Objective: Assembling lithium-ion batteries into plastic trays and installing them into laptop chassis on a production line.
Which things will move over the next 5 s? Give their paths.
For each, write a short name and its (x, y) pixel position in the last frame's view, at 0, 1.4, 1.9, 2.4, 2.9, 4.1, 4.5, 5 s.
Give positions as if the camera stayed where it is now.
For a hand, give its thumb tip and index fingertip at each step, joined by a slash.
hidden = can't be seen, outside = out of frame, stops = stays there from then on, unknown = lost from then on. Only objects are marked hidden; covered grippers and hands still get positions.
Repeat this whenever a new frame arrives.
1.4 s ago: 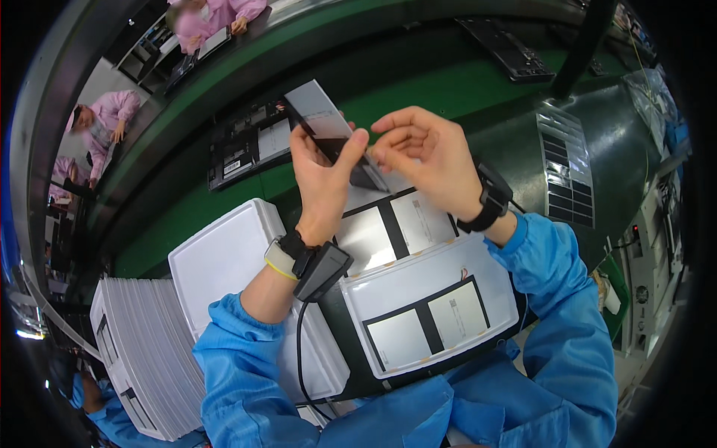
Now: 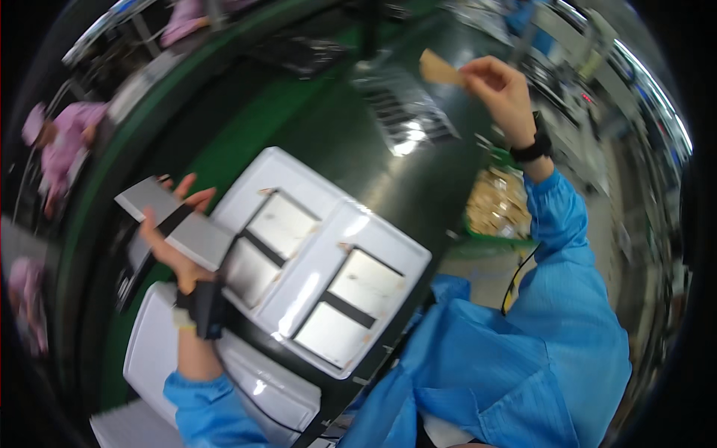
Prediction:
flat silver and black battery: (174, 222) (349, 68) (335, 83) (355, 66) (363, 49) (230, 128) (229, 135) (226, 143)
black laptop chassis: (294, 54) (294, 54) (276, 89) (242, 119) (244, 117) (233, 128) (231, 132) (221, 139)
left hand: (146, 209)/(172, 177) (326, 63)/(308, 46) (251, 65)/(234, 62) (209, 128)/(188, 152) (258, 123)/(238, 121) (217, 178)/(190, 122) (220, 179)/(197, 127) (216, 187)/(198, 142)
right hand: (468, 83)/(463, 75) (372, 91)/(376, 86) (370, 109)/(369, 94) (381, 90)/(381, 79) (401, 52)/(400, 43) (254, 97)/(251, 92) (250, 107)/(248, 99) (261, 150)/(242, 108)

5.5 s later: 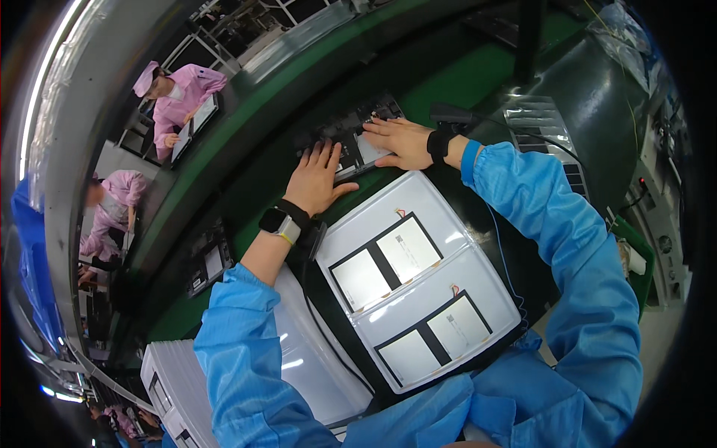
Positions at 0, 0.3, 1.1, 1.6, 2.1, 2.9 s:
flat silver and black battery: (356, 151) (352, 154) (340, 163) (273, 208) (230, 301) (230, 301)
black laptop chassis: (352, 140) (333, 146) (335, 156) (270, 204) (229, 290) (229, 290)
left hand: (353, 180)/(337, 143) (355, 177)/(374, 139) (383, 206)/(403, 174) (214, 313)/(204, 295) (202, 434)/(186, 421) (263, 373)/(255, 360)
right hand: (379, 166)/(365, 134) (373, 166)/(362, 140) (383, 134)/(391, 123) (319, 159)/(318, 147) (294, 190)/(285, 185) (317, 263)/(306, 256)

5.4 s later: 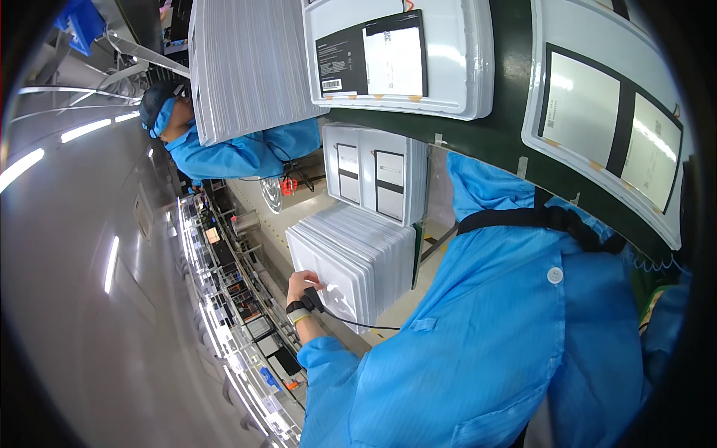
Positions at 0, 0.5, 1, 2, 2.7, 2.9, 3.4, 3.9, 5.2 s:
left hand: (322, 288)/(317, 282) (317, 281)/(314, 275) (358, 24)/(346, 2) unknown

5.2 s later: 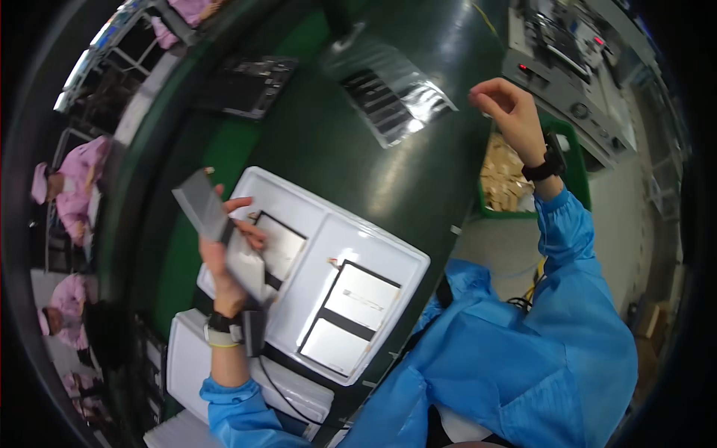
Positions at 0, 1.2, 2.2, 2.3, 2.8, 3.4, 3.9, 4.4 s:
flat silver and black battery: (222, 233) (292, 113) (269, 172) (278, 136) (229, 111) (209, 164) (206, 174) (203, 195)
black laptop chassis: (243, 86) (238, 125) (231, 142) (230, 144) (228, 155) (216, 162) (207, 170) (201, 185)
left hand: (214, 244)/(217, 191) (203, 116)/(188, 110) (234, 149)/(221, 156) (231, 144)/(220, 149) (221, 150)/(216, 155) (226, 210)/(183, 169) (221, 211)/(188, 177) (225, 215)/(195, 193)
right hand: (477, 98)/(471, 94) (318, 141)/(316, 131) (317, 125)/(313, 119) (323, 85)/(319, 79) (249, 66)/(246, 63) (231, 122)/(229, 119) (256, 170)/(223, 126) (242, 192)/(214, 167)

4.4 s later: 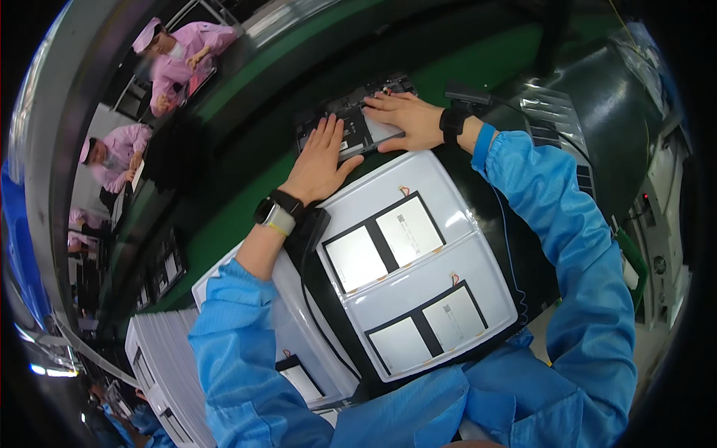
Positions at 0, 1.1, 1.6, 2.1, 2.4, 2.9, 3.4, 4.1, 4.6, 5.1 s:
flat silver and black battery: (358, 132) (304, 209) stops
black laptop chassis: (355, 120) (301, 198) stops
flat silver and black battery: (296, 379) (257, 314) (398, 185) (386, 177) (400, 180) (381, 171) (369, 176) (362, 174) (366, 171) (385, 176)
tan backing paper: hidden hidden hidden (423, 178) (429, 189) (419, 187) (409, 186) (402, 222) (640, 223) hidden
left hand: (358, 159)/(337, 120) (262, 319)/(238, 302) (394, 172)/(382, 163) (380, 165)/(373, 155) (421, 196)/(382, 151) (412, 187)/(365, 143) (391, 186)/(360, 137) (367, 170)/(349, 130) (332, 151)/(386, 134) (342, 141)/(406, 144)
right hand: (387, 149)/(370, 109) (388, 179)/(363, 151) (444, 150)/(437, 138) (435, 176)/(430, 166) (435, 181)/(431, 171) (424, 211)/(421, 197) (430, 187)/(429, 179) (410, 226)/(409, 218) (642, 243)/(645, 235) (620, 225)/(623, 215)

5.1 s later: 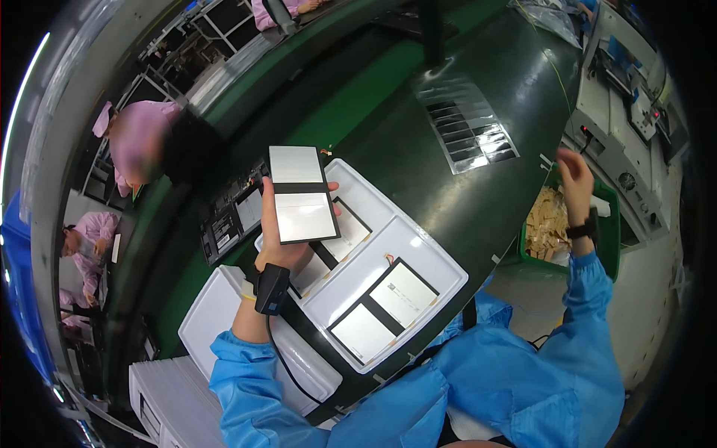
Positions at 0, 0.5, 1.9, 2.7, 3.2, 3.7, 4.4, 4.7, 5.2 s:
flat silver and black battery: (301, 192) (363, 138) (394, 127) stops
clear sheet of black tape strips: (466, 123) (473, 117) (478, 192) (492, 201) (480, 187) (469, 191) (428, 198) stops
black tape strip: hidden hidden hidden hidden hidden (454, 170) (389, 146) (329, 208) (326, 216)
left hand: (265, 175)/(319, 165) (330, 113)/(364, 119) (454, 193)/(444, 151) (462, 189)/(456, 173) (451, 162)/(445, 159) (441, 183)/(438, 174) (337, 196)/(329, 185) (305, 243)/(303, 231) (311, 247)/(310, 231)
right hand: (561, 164)/(560, 153) (440, 133)/(437, 122) (488, 178)/(491, 154) (489, 189)/(485, 148) (496, 171)/(498, 160) (471, 171)/(470, 149) (413, 136)/(414, 131) (334, 193)/(343, 191) (341, 201)/(344, 199)

